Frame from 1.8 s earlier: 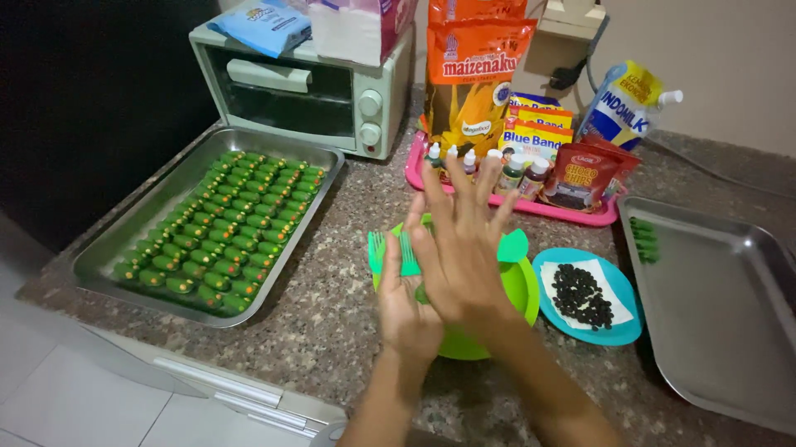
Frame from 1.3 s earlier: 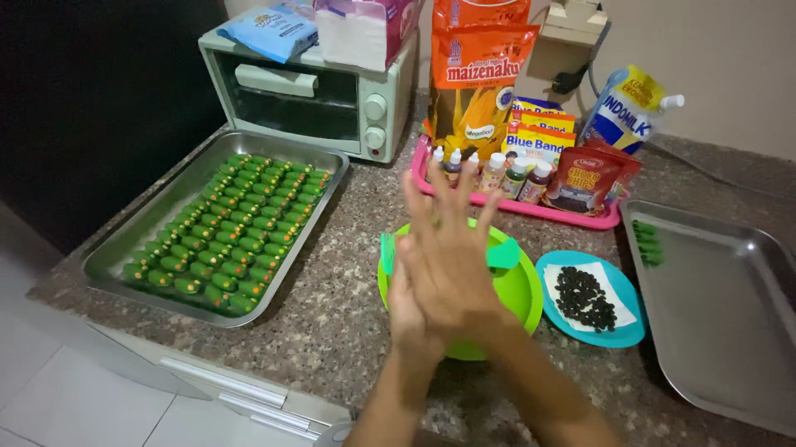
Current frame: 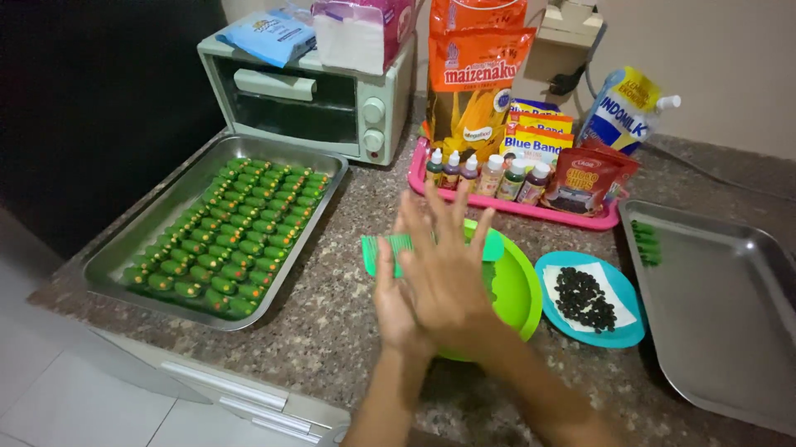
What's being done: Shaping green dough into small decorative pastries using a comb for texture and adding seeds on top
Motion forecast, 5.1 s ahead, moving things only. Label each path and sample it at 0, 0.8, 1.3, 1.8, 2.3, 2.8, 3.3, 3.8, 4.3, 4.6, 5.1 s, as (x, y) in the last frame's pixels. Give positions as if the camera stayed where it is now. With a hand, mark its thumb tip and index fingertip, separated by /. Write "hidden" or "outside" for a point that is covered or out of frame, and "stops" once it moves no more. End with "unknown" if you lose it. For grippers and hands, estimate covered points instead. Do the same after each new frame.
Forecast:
green plastic comb: (432, 253) (422, 253) (438, 255) (425, 256) (431, 255) (429, 251) (435, 254) (442, 255) (451, 257) (457, 261) (461, 264)
small green dough roll: hidden hidden (429, 300) (424, 308) (432, 304) (429, 305) (434, 302) (434, 311) (440, 311) (444, 311) (426, 300)
left hand: (373, 231)/(420, 199) (370, 230)/(398, 190) (370, 239)/(411, 206) (371, 238)/(403, 201) (384, 246)/(401, 202) (369, 244)/(401, 203) (372, 245)/(406, 203) (375, 247)/(413, 210) (385, 243)/(419, 210) (386, 248)/(423, 214) (390, 241)/(433, 215)
right hand: (425, 215)/(430, 160) (387, 218)/(394, 164) (406, 207)/(416, 159) (421, 225)/(437, 175) (435, 221)/(462, 171) (431, 225)/(450, 174) (424, 215)/(427, 173) (429, 232)/(427, 195) (421, 225)/(424, 188) (435, 217)/(426, 183) (417, 219)/(416, 184)

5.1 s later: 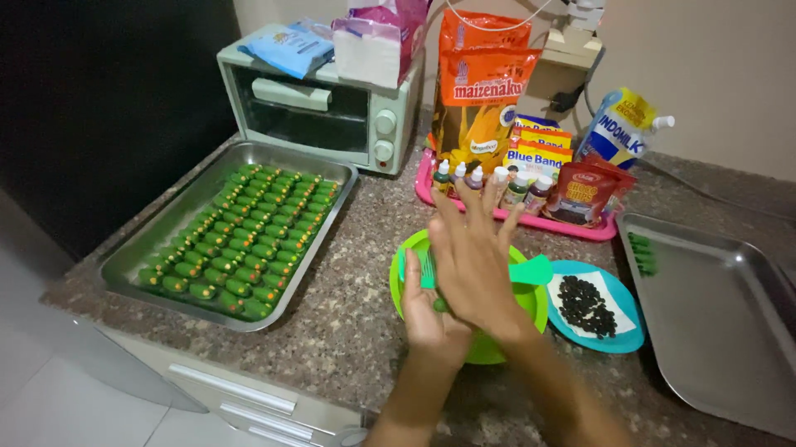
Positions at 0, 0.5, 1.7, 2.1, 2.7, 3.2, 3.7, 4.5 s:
green plastic comb: (474, 271) (471, 270) (479, 275) (481, 276) (483, 278) (491, 279) (493, 280) (481, 269)
small green dough roll: (442, 304) hidden hidden (448, 259) (454, 257) (465, 259) (468, 256) (448, 253)
left hand: (406, 247)/(446, 223) (403, 245)/(444, 224) (422, 250)/(469, 224) (427, 248)/(469, 227) (426, 244)/(464, 224) (432, 239)/(472, 230) (440, 238)/(475, 226) (425, 244)/(459, 220)
right hand: (437, 225)/(434, 192) (429, 242)/(434, 207) (451, 184)/(438, 172) (452, 183)/(442, 169) (474, 227)/(464, 194) (462, 264)/(458, 250) (463, 262)/(458, 246) (567, 272)/(562, 258)

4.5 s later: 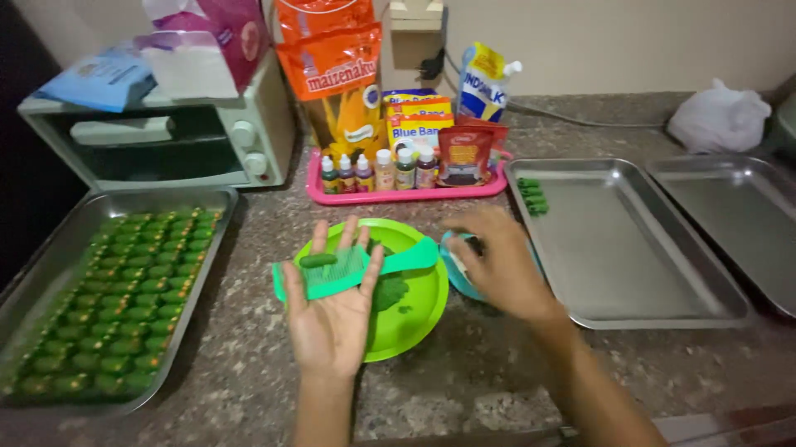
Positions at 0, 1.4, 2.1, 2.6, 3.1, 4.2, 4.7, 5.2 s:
green plastic comb: (357, 267) (370, 266) (414, 280) (418, 279) (417, 281) (426, 281) (422, 281) (419, 283)
small green dough roll: (318, 261) (331, 258) (382, 265) (386, 266) (382, 265) (392, 266) (388, 265) (385, 267)
left hand: (285, 261)/(324, 222) (303, 259)/(336, 221) (361, 263)/(392, 228) (366, 263)/(398, 229) (360, 262)/(394, 229) (375, 266)/(408, 234) (367, 265)/(402, 232) (365, 265)/(399, 231)
right hand: (444, 242)/(440, 229) (491, 271)/(484, 273) (388, 276)/(391, 272) (385, 275)/(384, 277) (390, 286)/(390, 284) (396, 266)/(381, 259) (381, 278)/(384, 270) (383, 275)/(384, 275)

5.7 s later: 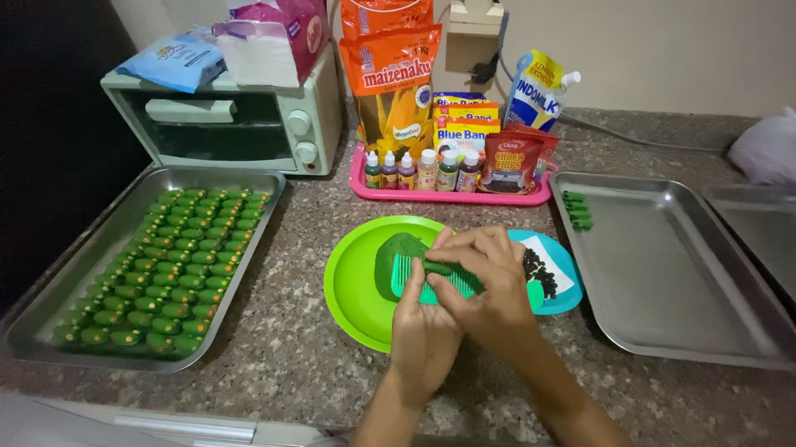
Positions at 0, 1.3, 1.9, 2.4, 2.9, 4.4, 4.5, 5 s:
green plastic comb: (465, 284) (462, 284) (463, 284) (431, 268) (428, 263) (393, 252) (377, 252) (347, 254)
small green dough roll: (438, 267) (432, 266) (431, 267) (508, 230) (591, 225) (584, 233) stops
left hand: (418, 263)/(451, 232) (411, 258)/(446, 229) (409, 257)/(449, 229) (373, 250)/(409, 215) (367, 243)/(405, 210) (330, 242)/(362, 208) (314, 245)/(343, 206) (279, 256)/(307, 214)
right hand: (429, 275)/(428, 257) (437, 276)/(438, 257) (439, 282)/(439, 267) (519, 239)/(518, 229) (593, 226)/(597, 227) (591, 209)/(582, 196) (559, 224)/(546, 210) (429, 276)/(425, 240)

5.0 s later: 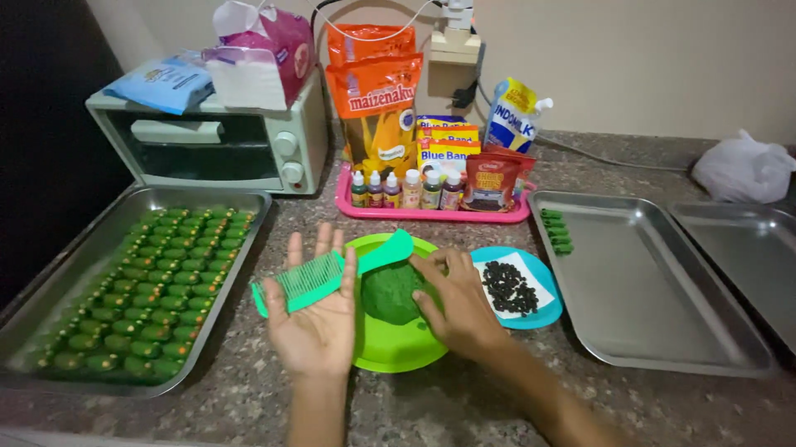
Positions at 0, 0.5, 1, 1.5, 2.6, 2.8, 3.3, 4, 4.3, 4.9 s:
green plastic comb: (335, 273) (348, 272) (355, 275) (353, 275) (354, 275) (350, 274) (352, 276) stops
small green dough lump: hidden hidden hidden (427, 292) (340, 320) (338, 319) (339, 321) (337, 321) (345, 320) (345, 325)
left hand: (266, 276)/(295, 234) (280, 277)/(309, 237) (290, 278)/(316, 240) (286, 278)/(314, 238) (284, 276)/(314, 236) (282, 278)/(310, 238) (284, 279)/(312, 239) (283, 280)/(310, 241) (289, 280)/(319, 237) (286, 280)/(316, 240)
right hand: (416, 294)/(412, 259) (408, 291)/(412, 273) (430, 299)/(409, 271) (445, 295)/(420, 295) (433, 321)/(417, 303) (413, 310)/(423, 263) (399, 322)/(415, 273) (403, 323)/(421, 303) (383, 331)/(372, 301) (387, 350)/(356, 338)

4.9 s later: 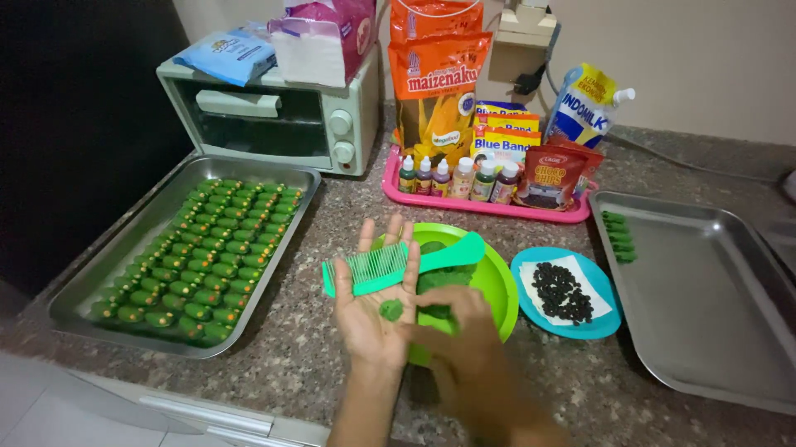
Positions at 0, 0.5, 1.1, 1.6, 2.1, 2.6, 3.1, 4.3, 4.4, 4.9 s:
green plastic comb: (404, 263) (403, 260) (402, 262) (403, 262) (402, 264) (423, 268) (436, 277) (452, 283) (461, 285) (432, 256)
small green dough lump: (391, 309) (388, 304) (388, 305) (389, 305) (385, 309) (410, 314) hidden hidden hidden (450, 334)
left hand: (337, 257)/(368, 221) (334, 258)/(365, 219) (334, 261)/(363, 223) (335, 259)/(363, 222) (334, 260)/(366, 223) (363, 257)/(398, 225) (367, 256)/(399, 219) (379, 300)/(365, 228) (396, 266)/(418, 201) (371, 254)/(390, 199)
right hand: (435, 340)/(404, 324) (480, 300)/(464, 261) (485, 301)/(453, 277) (496, 299)/(465, 289) (424, 341)/(389, 305) (417, 279)/(404, 238) (365, 248)/(359, 190) (372, 283)/(373, 218) (389, 266)/(389, 200) (425, 279)/(419, 205)

